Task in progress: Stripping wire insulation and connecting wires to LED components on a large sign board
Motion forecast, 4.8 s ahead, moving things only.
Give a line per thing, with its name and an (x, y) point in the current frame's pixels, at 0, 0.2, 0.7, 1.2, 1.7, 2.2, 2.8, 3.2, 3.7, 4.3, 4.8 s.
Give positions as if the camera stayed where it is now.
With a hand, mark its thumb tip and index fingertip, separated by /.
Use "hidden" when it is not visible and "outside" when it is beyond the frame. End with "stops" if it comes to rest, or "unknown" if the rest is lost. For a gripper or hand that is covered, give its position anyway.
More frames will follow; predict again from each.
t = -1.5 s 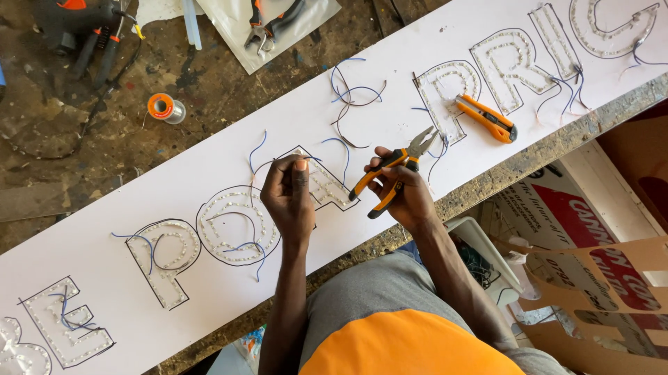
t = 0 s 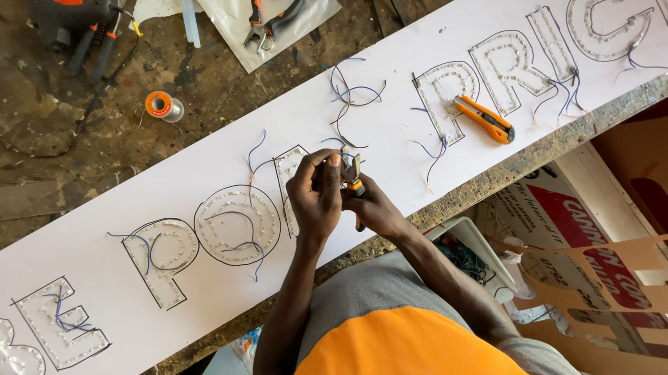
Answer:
orange and black pliers: (353, 177) (360, 172) (357, 173) (352, 165) (397, 141) (391, 157) (374, 163) (377, 168) (384, 167) stops
short blue wire: (345, 155) (354, 157) (350, 153) (349, 151) (255, 146) (284, 147) (334, 173) (338, 176) (331, 173) (327, 175) (319, 176)
left hand: (334, 159)/(337, 153) (345, 162)/(350, 157) (336, 161)/(339, 153) (337, 157)/(340, 152) (264, 146)/(273, 140) (277, 152)/(284, 146) (325, 179)/(329, 173) (328, 186)/(334, 181) (303, 181)/(310, 179) (297, 187)/(303, 189) (280, 182)/(286, 185)
right hand: (331, 204)/(328, 183) (344, 196)/(332, 178) (338, 195)/(332, 172) (338, 186)/(331, 171) (375, 171)/(365, 124) (368, 166)/(365, 141) (334, 173)/(338, 161) (344, 176)/(347, 164) (351, 174)/(354, 162) (347, 169)/(350, 159) (352, 171)/(355, 163)

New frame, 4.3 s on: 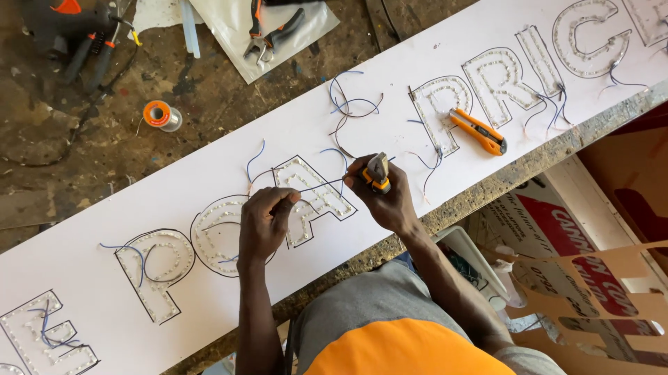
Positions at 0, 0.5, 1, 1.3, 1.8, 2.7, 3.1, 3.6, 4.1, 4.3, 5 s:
orange and black pliers: (377, 175) (381, 173) (381, 174) (382, 172) (364, 181) (415, 156) (396, 171) (364, 197) (386, 183) (427, 164) (426, 194)
short blue wire: (324, 184) (316, 185) (316, 186) (341, 184) (331, 187) (284, 135) (300, 140) stops
left hand: (294, 196)/(299, 198) (277, 191)/(282, 194) (276, 193)/(282, 196) (258, 186)/(268, 188) (333, 189)/(336, 178) (285, 138)/(289, 137) (292, 119)/(285, 109) (360, 195)/(360, 193) (290, 172)/(294, 176) (382, 148)/(361, 104) (336, 115)/(337, 110)
right hand: (343, 178)/(347, 169) (349, 180)/(352, 172) (350, 181)/(352, 173) (351, 178)/(353, 170) (331, 186)/(332, 175) (391, 154)/(395, 145) (376, 167)/(379, 155) (366, 197)/(359, 190) (370, 188)/(366, 171) (401, 172)/(402, 158) (400, 194)/(404, 191)

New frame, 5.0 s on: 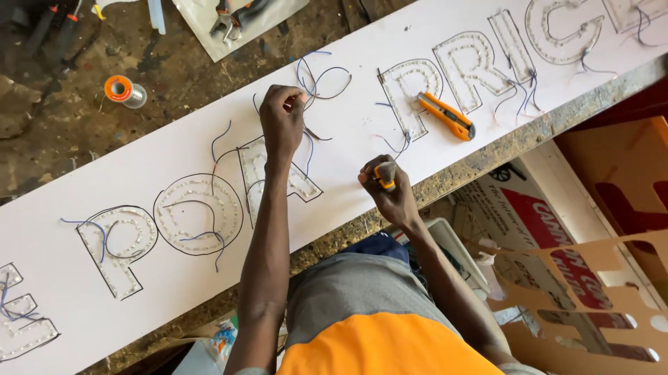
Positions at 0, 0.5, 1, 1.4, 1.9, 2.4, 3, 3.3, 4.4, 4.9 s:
orange and black pliers: (386, 176) (393, 152) (382, 155) (374, 141) (327, 175) (329, 176) (330, 163) (319, 171) (309, 159) (284, 165)
curved blue wire: (318, 78) (317, 101) (351, 170) (341, 176) (314, 187) (312, 198) hidden hidden (249, 157) (229, 179)
left hand: (301, 96)/(301, 91) (317, 106)/(320, 101) (324, 158)/(325, 147) (316, 176)/(318, 167) (314, 191)/(319, 188) (313, 188)/(321, 188) (319, 171)/(325, 172) (306, 178)/(310, 181) (262, 164)/(284, 154) (239, 164)/(254, 159)
right hand: (360, 175)/(365, 173) (368, 164)/(364, 159) (365, 174)/(352, 163) (357, 152)/(348, 137) (312, 164)/(309, 156) (311, 160)/(314, 155) (330, 149)/(322, 145) (314, 156)/(317, 156) (297, 186)/(297, 178) (283, 179)/(277, 173)

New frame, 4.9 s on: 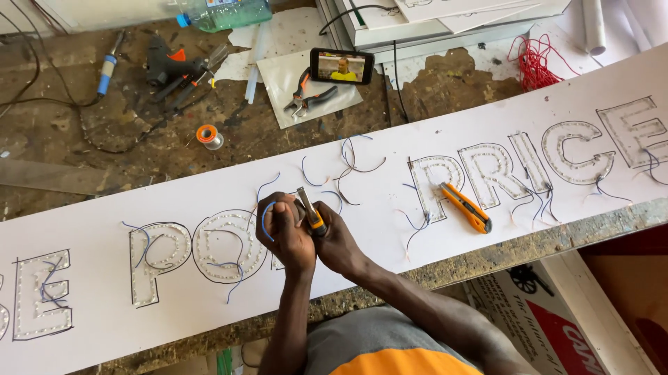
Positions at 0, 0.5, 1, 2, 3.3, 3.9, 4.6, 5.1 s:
orange and black pliers: (312, 217) (371, 198) (396, 203) (389, 210) (381, 212) (372, 215) (360, 218) (360, 217)
curved blue wire: (265, 216) (212, 200) (286, 190) (298, 199) (333, 188) (349, 194) stops
left hand: (279, 201)/(291, 202) (239, 195)/(247, 189) (300, 197)/(311, 197) (307, 200)/(317, 190) (331, 203)/(340, 198) (342, 205)/(351, 203) stops
right hand: (308, 228)/(304, 222) (352, 195)/(361, 188) (370, 207)/(377, 185) (373, 204)/(369, 202) (365, 206)/(362, 200) (357, 212)/(355, 204) (350, 214)/(347, 209) (349, 213)/(346, 208)

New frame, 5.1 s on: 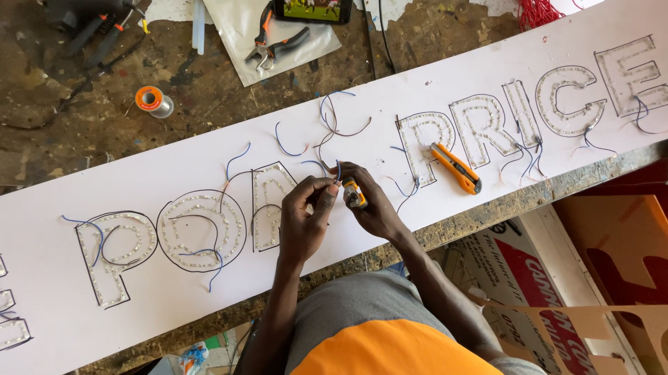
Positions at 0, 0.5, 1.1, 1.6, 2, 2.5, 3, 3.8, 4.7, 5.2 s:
orange and black pliers: (353, 194) (352, 192) (351, 191) (356, 176) (348, 176) (346, 183) (344, 185) (354, 176) (355, 176) (346, 176)
curved blue wire: (338, 173) (336, 173) (336, 173) (332, 165) (321, 165) (321, 166) (318, 165) (320, 160) (311, 151) (310, 155)
left hand: (334, 186)/(340, 185) (332, 185)/(337, 183) (332, 186)/(338, 185) (328, 179)/(333, 172) (338, 176)/(342, 172) (336, 189)/(337, 188) (335, 189)/(337, 194) (333, 174)/(340, 161) (327, 162)/(335, 163) (327, 165)/(338, 169)
right hand: (341, 191)/(337, 183) (337, 193)/(333, 179) (336, 193)/(332, 178) (344, 192)/(337, 168) (337, 193)/(330, 165) (339, 193)/(342, 181) (337, 196)/(340, 184) (337, 185)/(344, 182) (343, 189)/(346, 189) (333, 189)/(330, 171)

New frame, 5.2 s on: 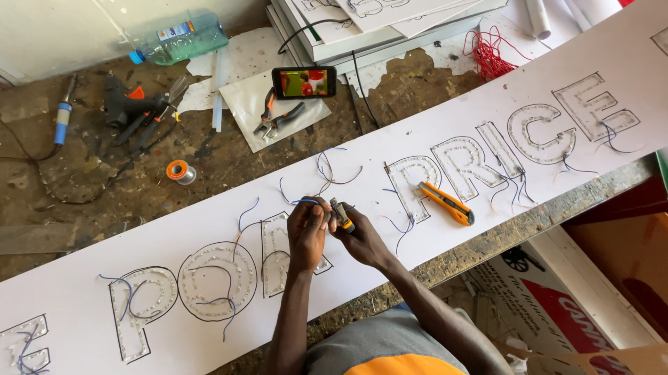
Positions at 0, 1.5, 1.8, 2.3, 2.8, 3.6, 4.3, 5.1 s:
orange and black pliers: (342, 218) (385, 208) (389, 228) (408, 175) (449, 186) (428, 191) (432, 184) (340, 213)
curved blue wire: (307, 201) (300, 186) (317, 190) (325, 189) (326, 188) (379, 195) (366, 194) (366, 194)
thin dark brown wire: (340, 183) (340, 183) (340, 183) (340, 183) (340, 183) (340, 183) (335, 193) (326, 208)
left hand: (319, 206)/(330, 210) (302, 190)/(313, 195) (315, 200)/(322, 201) (323, 199)/(329, 202) (321, 198)/(325, 196) (375, 195)/(369, 193) (341, 157)/(342, 158) (315, 210)/(318, 202)
right hand: (332, 230)/(328, 215) (364, 204)/(370, 204) (364, 220)/(366, 222) (382, 189)/(389, 177) (429, 191)/(430, 174) (406, 191)/(404, 178) (409, 189)/(406, 175) (332, 218)/(319, 198)

